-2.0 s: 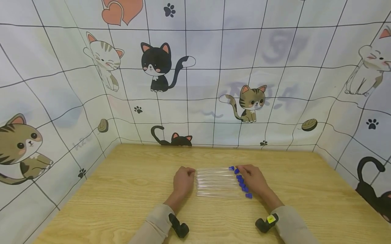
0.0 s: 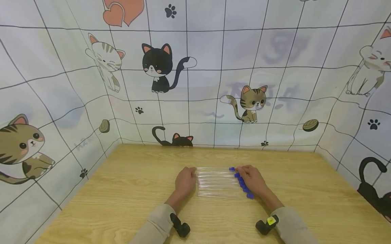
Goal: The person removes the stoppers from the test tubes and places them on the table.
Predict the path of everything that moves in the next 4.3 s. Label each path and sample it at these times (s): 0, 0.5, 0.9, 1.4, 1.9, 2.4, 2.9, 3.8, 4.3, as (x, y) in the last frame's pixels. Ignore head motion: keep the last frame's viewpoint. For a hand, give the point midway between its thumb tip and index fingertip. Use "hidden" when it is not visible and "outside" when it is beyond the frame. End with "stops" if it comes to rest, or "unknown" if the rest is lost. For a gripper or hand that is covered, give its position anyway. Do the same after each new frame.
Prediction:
blue stopper: (232, 169) (237, 162) (239, 164) (238, 166) (240, 167) (240, 167) (240, 167) (239, 168) (235, 172)
left hand: (197, 172) (201, 167) (202, 166) (202, 167) (204, 167) (206, 170) (206, 170) (205, 169) (202, 167)

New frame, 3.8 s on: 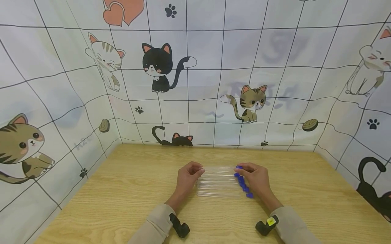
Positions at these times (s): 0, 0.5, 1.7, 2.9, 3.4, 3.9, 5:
clear test tube: (219, 168) (216, 168) (218, 169) (217, 170) (217, 166) (197, 156) (211, 169)
blue stopper: (239, 167) (235, 171) (238, 170) (236, 171) (236, 166) (254, 164) hidden
left hand: (205, 169) (202, 167) (204, 169) (202, 169) (202, 166) (184, 159) (194, 169)
right hand: (239, 169) (235, 173) (239, 172) (237, 172) (238, 167) (256, 159) (242, 170)

